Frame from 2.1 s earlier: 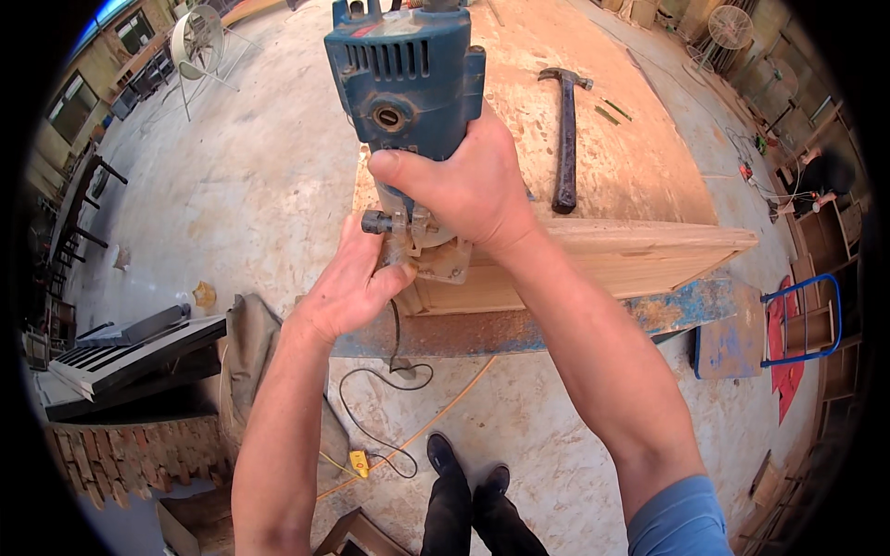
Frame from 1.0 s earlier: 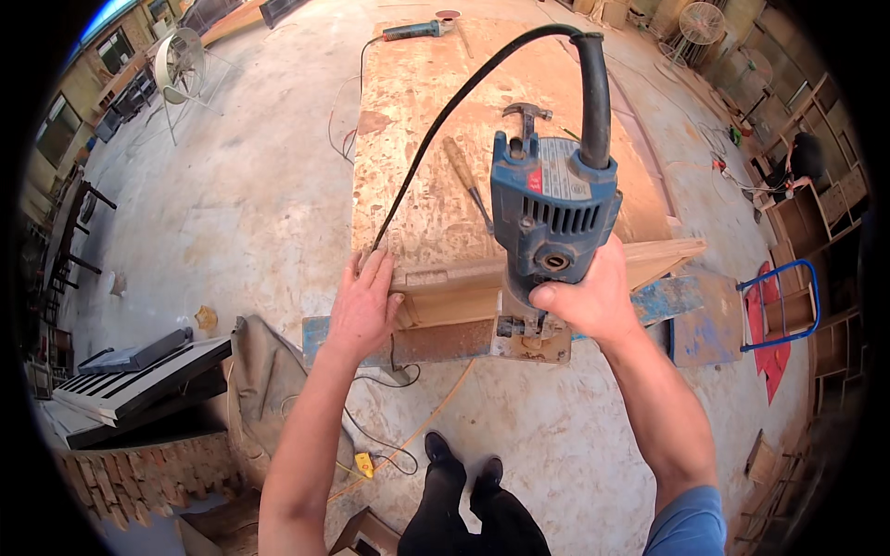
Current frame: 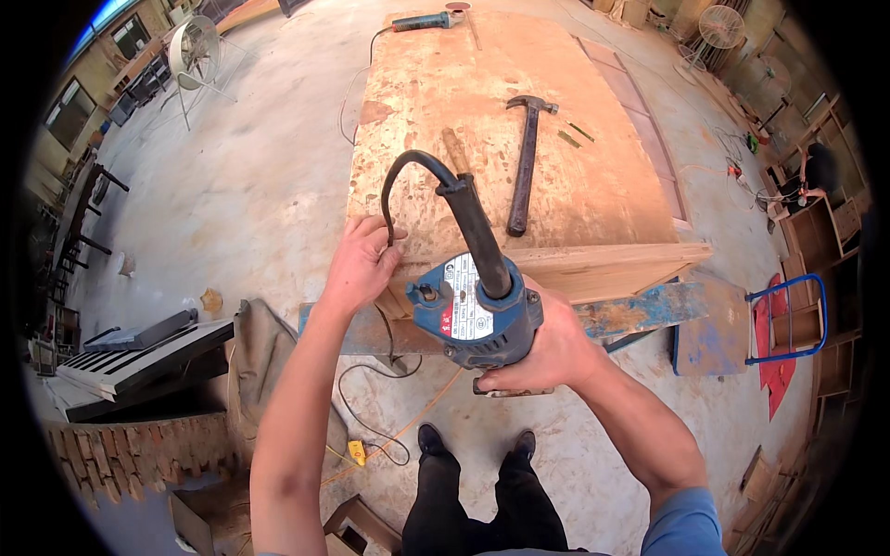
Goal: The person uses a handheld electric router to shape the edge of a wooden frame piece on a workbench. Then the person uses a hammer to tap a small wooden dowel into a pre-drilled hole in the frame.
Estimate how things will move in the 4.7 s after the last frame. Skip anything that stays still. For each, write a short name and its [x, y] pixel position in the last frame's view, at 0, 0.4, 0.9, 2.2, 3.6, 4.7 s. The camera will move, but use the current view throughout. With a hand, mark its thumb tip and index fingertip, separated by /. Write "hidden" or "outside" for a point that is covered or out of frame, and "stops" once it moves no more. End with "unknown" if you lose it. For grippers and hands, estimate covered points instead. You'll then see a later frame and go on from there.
blue corded trim router: [487, 327] [554, 322] [724, 305] [734, 219] [715, 215] [713, 209]
left hand: [398, 248]/[401, 229] [315, 307]/[319, 292] [619, 306]/[626, 278] [694, 263]/[664, 229] [674, 276]/[648, 253] [673, 273]/[648, 251]
right hand: [480, 382]/[484, 285] [534, 368]/[556, 284] [707, 334]/[720, 287] [732, 236]/[726, 210] [710, 230]/[707, 206] [709, 225]/[705, 201]

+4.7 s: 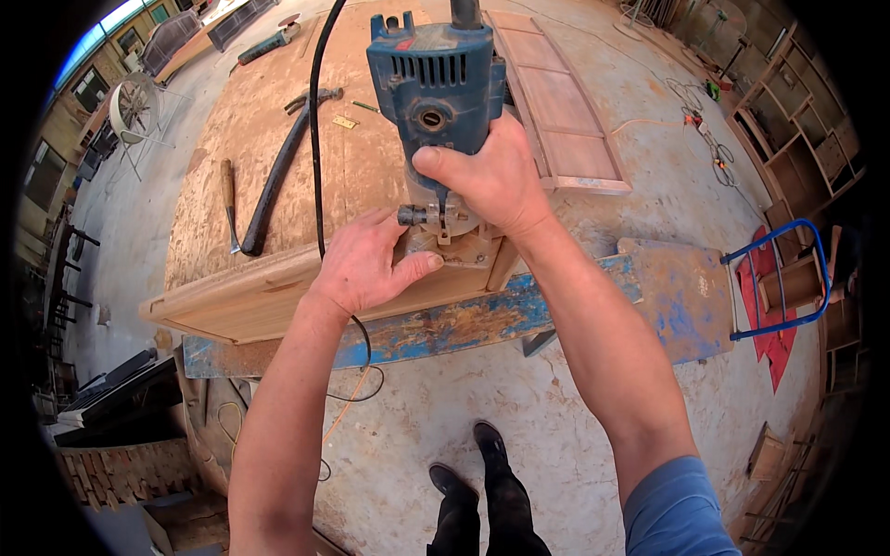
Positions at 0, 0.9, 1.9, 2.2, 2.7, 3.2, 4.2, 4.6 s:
left hand: [440, 261]/[405, 234] [441, 260]/[404, 237] [439, 260]/[400, 239] [440, 262]/[400, 241] [439, 260]/[397, 243] [438, 259]/[393, 244] [437, 258]/[396, 239] [446, 271]/[413, 212]
right hand: [411, 161]/[428, 122] [413, 161]/[431, 122] [409, 163]/[425, 118] [409, 162]/[425, 117] [407, 162]/[427, 115] [406, 160]/[427, 112] [406, 158]/[427, 112] [424, 167]/[446, 121]

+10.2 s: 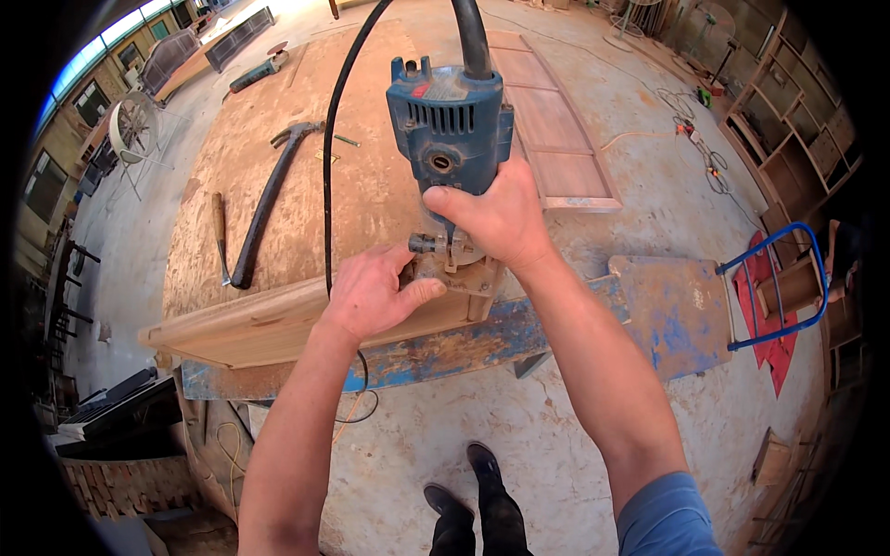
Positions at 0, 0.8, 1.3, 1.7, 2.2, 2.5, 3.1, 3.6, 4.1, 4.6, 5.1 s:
left hand: [442, 288]/[412, 258] [443, 291]/[407, 267] [441, 291]/[405, 272] [439, 288]/[405, 273] [436, 283]/[408, 271] [437, 280]/[409, 269] [444, 297]/[401, 279] stops

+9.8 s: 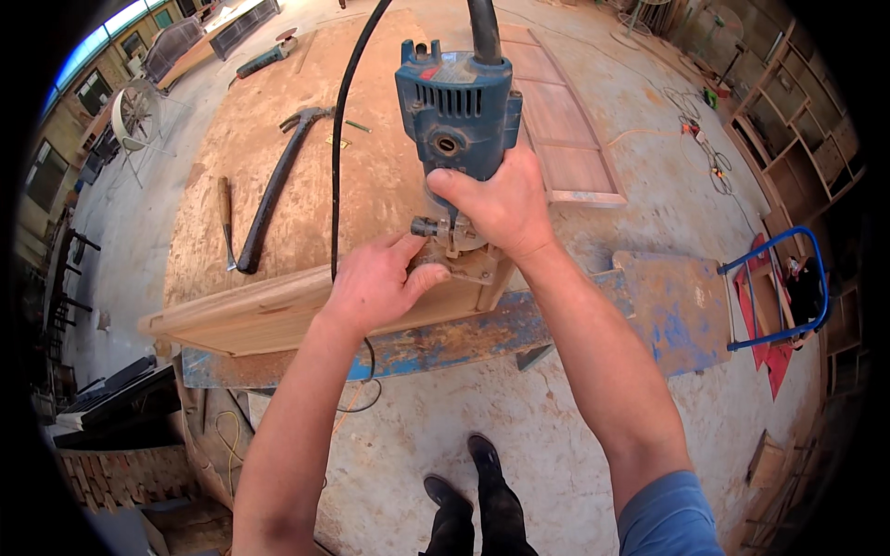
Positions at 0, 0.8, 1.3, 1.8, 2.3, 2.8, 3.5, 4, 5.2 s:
blue corded trim router: [453, 147] [451, 159] [446, 161] [444, 155] [442, 153] [442, 148] [444, 163] [439, 161] [434, 149]
left hand: [446, 271]/[415, 249] [440, 283]/[409, 257] [439, 284]/[402, 261] [437, 279]/[394, 265] [434, 275]/[403, 256] [431, 270]/[406, 246] [436, 285]/[388, 271] [437, 282]/[391, 270] [428, 271]/[402, 249]
right hand: [425, 179]/[452, 132] [424, 191]/[451, 140] [418, 195]/[447, 142] [415, 189]/[446, 143] [413, 185]/[446, 141] [412, 182]/[443, 137] [412, 197]/[445, 147] [409, 195]/[441, 148] [405, 179]/[437, 135]

